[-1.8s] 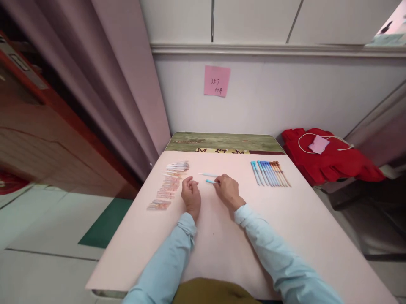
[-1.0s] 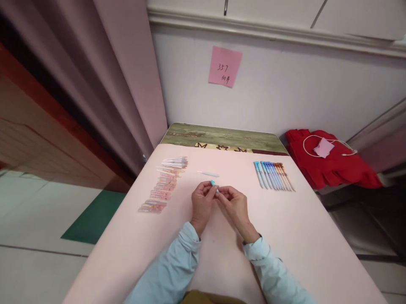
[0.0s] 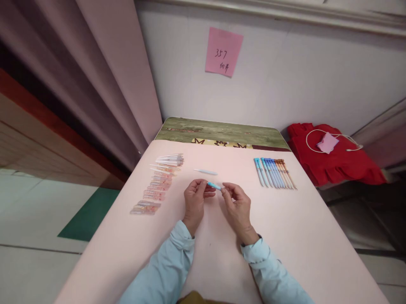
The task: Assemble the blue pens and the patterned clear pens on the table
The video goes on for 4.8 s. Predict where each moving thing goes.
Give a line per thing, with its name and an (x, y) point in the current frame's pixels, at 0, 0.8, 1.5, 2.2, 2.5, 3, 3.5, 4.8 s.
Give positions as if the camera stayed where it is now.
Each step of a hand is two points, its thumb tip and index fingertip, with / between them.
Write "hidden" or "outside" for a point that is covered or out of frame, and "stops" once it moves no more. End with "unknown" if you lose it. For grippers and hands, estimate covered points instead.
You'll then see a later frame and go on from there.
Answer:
bright blue pen upper barrel: (214, 185) (188, 178) (194, 178) (199, 178) (204, 181) (209, 184) (213, 185) (215, 186)
pale blue pen lower barrel with refill: (208, 172) (207, 173) (234, 199) (230, 204) (232, 201) (232, 201) (234, 198) (229, 196)
left hand: (207, 181)/(207, 183) (187, 175)/(188, 174) (188, 172)/(189, 175) (193, 174)/(194, 177) (198, 175)/(199, 178) (201, 176)/(202, 180) (206, 178)/(209, 183) (222, 189)/(216, 184)
right hand: (224, 190)/(224, 185) (215, 177)/(212, 175) (239, 205)/(238, 204) (235, 208)/(235, 207) (232, 202)/(231, 200) (234, 203)/(231, 202) (235, 200)/(233, 198) (235, 197)/(232, 203)

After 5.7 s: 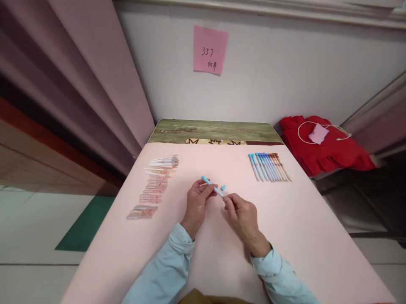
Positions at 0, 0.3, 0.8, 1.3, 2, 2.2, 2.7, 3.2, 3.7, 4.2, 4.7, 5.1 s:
bright blue pen upper barrel: (208, 182) (208, 181) (211, 181) (199, 177) (232, 191) (232, 191) (232, 191) (233, 193) (233, 192) (205, 178) (202, 181) (203, 183)
pale blue pen lower barrel with refill: (221, 194) (222, 197) (218, 197) (203, 196) (217, 213) (217, 214) (217, 214) (219, 216) (223, 218) (214, 194) (211, 198) (212, 199)
small blue pen top cap: (223, 187) (223, 187) (223, 187) (224, 187) (239, 182) (238, 182) (238, 183) (237, 185) (236, 183) (201, 170) (198, 175) (200, 177)
left hand: (214, 185)/(209, 181) (215, 185)/(209, 182) (216, 186)/(217, 189) (201, 178)/(204, 178) (230, 195)/(232, 191) (230, 195)/(232, 191) (230, 195)/(232, 193) (232, 199)/(234, 197) (233, 199)/(234, 196) (211, 184)/(210, 184) (195, 178)/(195, 171) (197, 180)/(201, 175)
right hand: (226, 198)/(225, 203) (219, 202)/(222, 202) (218, 202)/(214, 210) (230, 189)/(224, 181) (242, 181)/(239, 178) (243, 182)/(239, 179) (241, 183)/(238, 180) (239, 185)/(237, 183) (239, 184)/(233, 181) (217, 201)/(219, 202) (215, 206)/(216, 208) (215, 208)/(217, 210)

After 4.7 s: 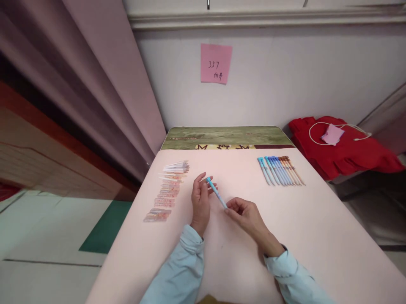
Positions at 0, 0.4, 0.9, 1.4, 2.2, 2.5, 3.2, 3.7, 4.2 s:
bright blue pen upper barrel: (212, 185) (213, 187) (212, 183) (258, 156) (258, 160) (260, 166) stops
pale blue pen lower barrel with refill: (221, 201) (222, 202) (221, 200) (263, 168) (262, 170) (266, 179) stops
small blue pen top cap: (208, 179) (209, 181) (209, 176) (256, 151) (256, 156) (257, 160) stops
left hand: (206, 182)/(205, 175) (207, 183)/(210, 178) (209, 182)/(202, 171) (209, 182)/(203, 174) (210, 182)/(207, 176) (211, 184)/(209, 178) (218, 191)/(216, 188) (147, 203)/(143, 203) (141, 223)/(140, 222)
right hand: (225, 210)/(227, 211) (225, 211)/(227, 214) (225, 208)/(225, 208) (266, 176)/(265, 177) (267, 175)/(267, 177) (255, 198)/(259, 205) (250, 216)/(255, 224) (250, 218)/(258, 228) (194, 190)/(193, 192)

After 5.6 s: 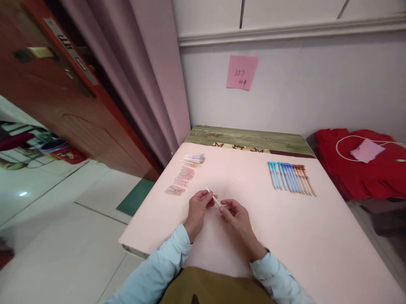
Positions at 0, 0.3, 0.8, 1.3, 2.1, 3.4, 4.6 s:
clear pen lower barrel with white refill: (216, 200) (218, 198) (224, 197) (231, 187) (237, 187) (234, 190) (234, 191)
patterned clear pen upper barrel: hidden hidden (174, 190) (185, 177) (216, 179) (216, 179) (218, 181)
left hand: (213, 193)/(213, 195) (202, 192)/(201, 190) (173, 197)/(176, 193) (187, 182)/(184, 180) (212, 176)/(212, 179) (220, 180)/(222, 180) (223, 182)/(223, 182)
right hand: (221, 207)/(221, 204) (223, 209)/(221, 208) (227, 206)/(226, 204) (235, 199)/(233, 197) (246, 192)/(243, 191) (241, 196)/(238, 193) (239, 194)/(240, 199)

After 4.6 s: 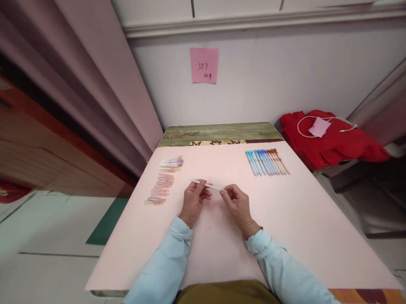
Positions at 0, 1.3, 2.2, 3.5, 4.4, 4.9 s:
clear pen lower barrel with white refill: (218, 189) (216, 190) (216, 190) (213, 192) (213, 190) (245, 163)
patterned clear pen upper barrel: (200, 182) (199, 182) (200, 180) (201, 178) (204, 177) (241, 153)
left hand: (204, 182)/(205, 182) (204, 182)/(206, 183) (211, 186)/(211, 187) (210, 185)/(209, 190) (212, 185)/(210, 190) (212, 185)/(212, 190)
right hand: (223, 191)/(225, 195) (222, 192)/(221, 195) (220, 194)/(223, 194) (215, 198)/(216, 195) (217, 195)/(218, 196) (250, 168)/(251, 169)

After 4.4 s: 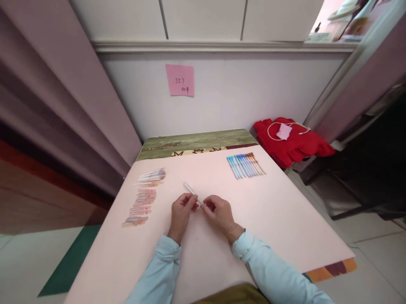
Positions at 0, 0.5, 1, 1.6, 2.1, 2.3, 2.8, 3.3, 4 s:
clear pen lower barrel with white refill: (199, 201) (227, 170) (228, 169) (228, 168) (229, 168) (229, 169) (230, 174) stops
patterned clear pen upper barrel: (189, 188) (223, 161) (225, 161) (225, 161) (226, 160) (226, 161) (226, 165) stops
left hand: (197, 196)/(196, 201) (197, 196)/(198, 201) (198, 195)/(199, 200) (198, 196)/(199, 201) (198, 196)/(198, 201) (198, 196)/(199, 201) (189, 203)/(187, 202) (116, 233)/(114, 225) (117, 231)/(112, 226)
right hand: (204, 206)/(205, 206) (232, 174)/(233, 175) (232, 173)/(234, 175) (231, 173)/(233, 176) (233, 173)/(234, 175) (233, 173)/(235, 175) (232, 176)/(237, 177) (171, 189)/(171, 189) (168, 194)/(166, 189)

